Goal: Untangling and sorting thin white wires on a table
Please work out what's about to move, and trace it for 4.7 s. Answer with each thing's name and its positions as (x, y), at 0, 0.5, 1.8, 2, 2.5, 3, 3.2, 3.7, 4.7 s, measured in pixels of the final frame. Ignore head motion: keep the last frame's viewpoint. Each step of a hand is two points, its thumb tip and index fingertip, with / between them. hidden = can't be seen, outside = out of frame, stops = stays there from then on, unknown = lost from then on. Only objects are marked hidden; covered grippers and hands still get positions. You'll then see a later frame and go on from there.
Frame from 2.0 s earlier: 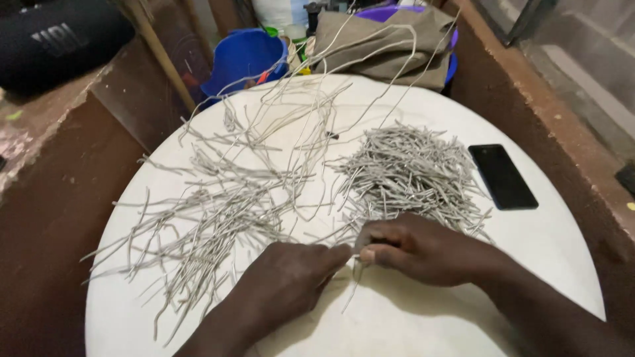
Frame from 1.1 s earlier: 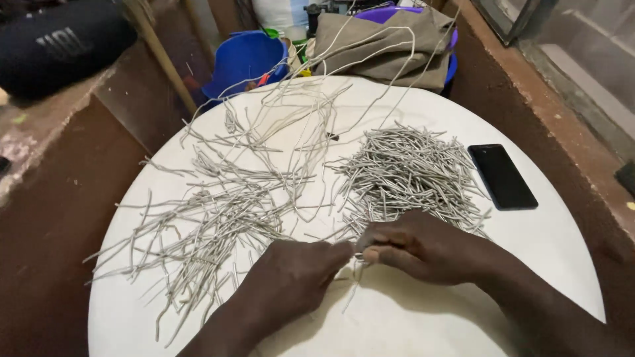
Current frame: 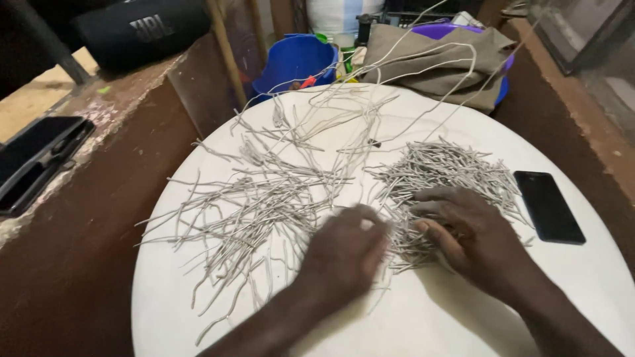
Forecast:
small bunch of white wires: hidden hidden (364, 237) (373, 234) (381, 242) (395, 257) (388, 256) (390, 248) (381, 245)
left hand: (374, 247)/(386, 222) (288, 204)/(294, 209) (361, 230)/(357, 230) (360, 235)/(355, 239) (375, 250)/(369, 249) (373, 273)/(370, 269) (375, 258)/(369, 259) (374, 250)/(368, 248) (371, 246)/(369, 245)
right hand: (420, 227)/(411, 213) (394, 251)/(386, 248) (378, 249)/(366, 275) (386, 241)/(386, 272) (385, 253)/(392, 268) (409, 251)/(412, 260) (409, 249)/(417, 274) (405, 250)/(416, 272) (392, 257)/(405, 277)

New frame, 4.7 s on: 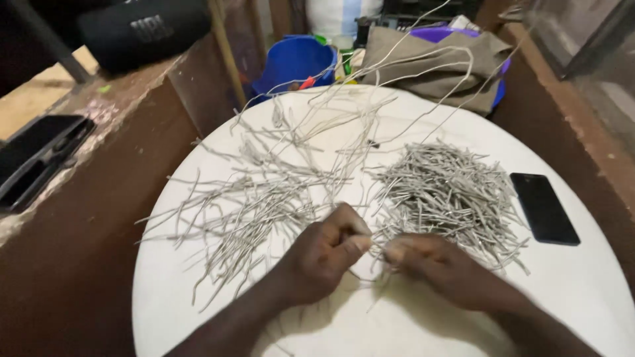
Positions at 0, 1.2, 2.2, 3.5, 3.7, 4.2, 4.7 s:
small bunch of white wires: hidden hidden hidden (365, 231) (353, 230) (367, 235) (374, 251)
left hand: (367, 246)/(365, 245) (207, 157)/(210, 157) (283, 233)/(284, 232) (355, 232)/(350, 240) (343, 225)/(350, 233) (351, 240)/(359, 237) (352, 264)/(346, 265)
right hand: (388, 257)/(401, 277) (382, 251)/(376, 248) (385, 249)/(381, 255) (383, 240)/(376, 231) (364, 253)/(360, 229) (383, 243)/(369, 248) (393, 257)/(376, 249)

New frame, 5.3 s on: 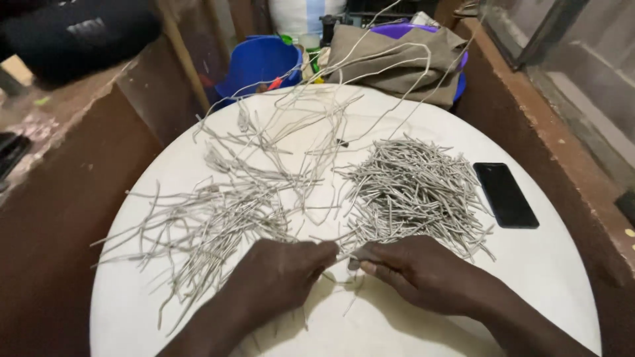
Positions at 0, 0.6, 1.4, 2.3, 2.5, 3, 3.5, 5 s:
small bunch of white wires: (344, 258) (342, 257) (346, 247) (380, 217) hidden hidden hidden hidden
small bunch of white wires: hidden hidden hidden hidden hidden hidden (260, 212) (315, 241)
left hand: (321, 262)/(320, 267) (322, 273)/(316, 274) (328, 255)/(328, 260) (364, 262)/(370, 217) (338, 238)/(356, 216) (227, 223)/(237, 230) (258, 217)/(256, 220) (298, 241)/(295, 240)
right hand: (365, 267)/(361, 266) (364, 269)/(355, 265) (375, 256)/(360, 245) (398, 221)/(385, 209) (401, 205)/(396, 189) (373, 236)/(367, 226) (369, 239)/(364, 233) (338, 247)/(346, 261)

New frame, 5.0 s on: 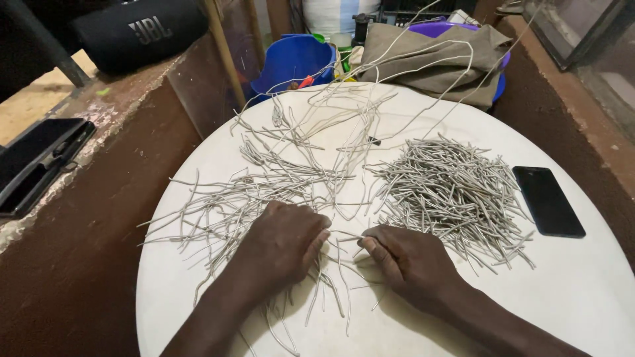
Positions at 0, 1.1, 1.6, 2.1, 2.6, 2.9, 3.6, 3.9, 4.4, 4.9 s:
small bunch of white wires: (343, 235) (369, 236) (372, 259) (373, 243) (389, 222) (396, 235) (384, 234) (378, 236) (383, 240) (390, 252)
left hand: (326, 234)/(323, 233) (356, 245)/(348, 245) (354, 260)/(345, 265) (350, 262)/(340, 260) (365, 240)/(371, 224) (386, 241)/(392, 224) (363, 238)/(365, 249) (358, 239)/(362, 245) (371, 259)/(378, 262) (386, 257)/(382, 257)
right hand: (366, 243)/(373, 257) (393, 250)/(381, 248) (401, 266)/(386, 250) (405, 240)/(404, 244) (414, 231)/(406, 230) (404, 241)/(401, 240) (398, 235)/(397, 243) (391, 236)/(386, 244) (385, 232)/(397, 272) (399, 226)/(395, 267)

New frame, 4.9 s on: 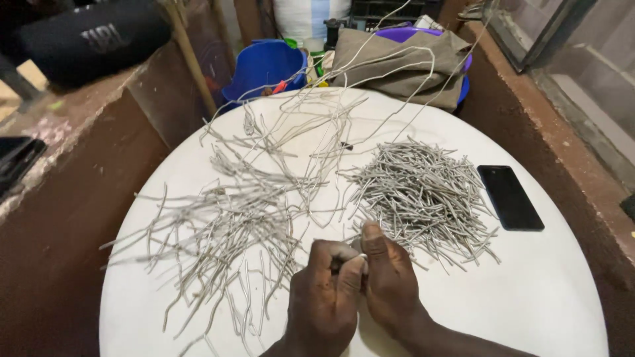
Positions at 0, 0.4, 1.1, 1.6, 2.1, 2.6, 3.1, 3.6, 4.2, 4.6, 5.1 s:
small bunch of white wires: (361, 255) (343, 250) (349, 248) (354, 261) (348, 244) (347, 245) (353, 265) (356, 266) (346, 256) (338, 238) (341, 259)
left hand: (357, 261)/(354, 260) (330, 249)/(332, 240) (337, 263)/(345, 251) (334, 274)/(346, 270) (341, 253)/(345, 245) (335, 256)/(342, 249) (330, 276)/(339, 275) (337, 284)/(346, 275) (335, 275)/(335, 267) (330, 245)/(338, 240) (333, 265)/(340, 260)
right hand: (369, 229)/(367, 269) (352, 236)/(347, 266) (361, 254)/(350, 273) (361, 262)/(367, 289) (356, 246)/(364, 273) (350, 250)/(351, 271) (360, 272)/(378, 279) (363, 280)/(367, 284) (349, 277)/(353, 279) (346, 245)/(333, 243) (350, 267)/(356, 266)

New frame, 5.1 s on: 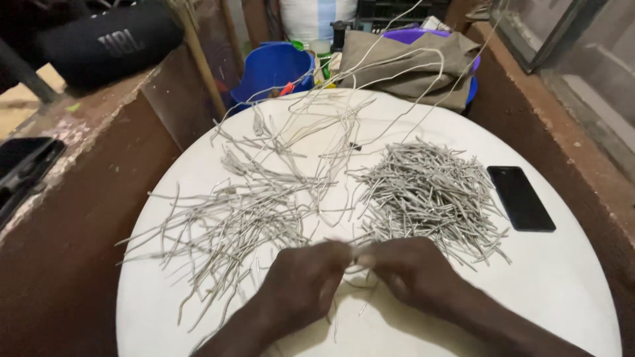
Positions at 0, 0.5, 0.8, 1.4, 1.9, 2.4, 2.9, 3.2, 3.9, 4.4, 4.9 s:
phone in black flip case: (23, 174) (23, 174) (23, 174) (23, 174) (23, 174) (23, 174) (23, 174) (23, 174) outside (428, 189) (370, 197)
small bunch of white wires: (353, 257) (355, 276) (353, 237) (354, 243) (364, 268) (356, 263) hidden hidden hidden hidden hidden
left hand: (345, 263)/(353, 258) (340, 281)/(343, 273) (344, 246)/(352, 236) (348, 258)/(346, 253) (344, 277)/(347, 277) (348, 268)/(345, 269) (377, 256)/(388, 219) (258, 192)/(258, 163) (70, 189)/outside (395, 244)/(344, 179) (355, 233)/(346, 208)
right hand: (362, 265)/(367, 264) (374, 287)/(383, 290) (360, 246)/(348, 241) (361, 260)/(370, 255) (374, 283)/(394, 285) (367, 274)/(378, 282) (400, 217)/(393, 195) (382, 235)/(372, 222) (363, 260)/(349, 252) (401, 207)/(384, 212) (387, 223)/(382, 195)

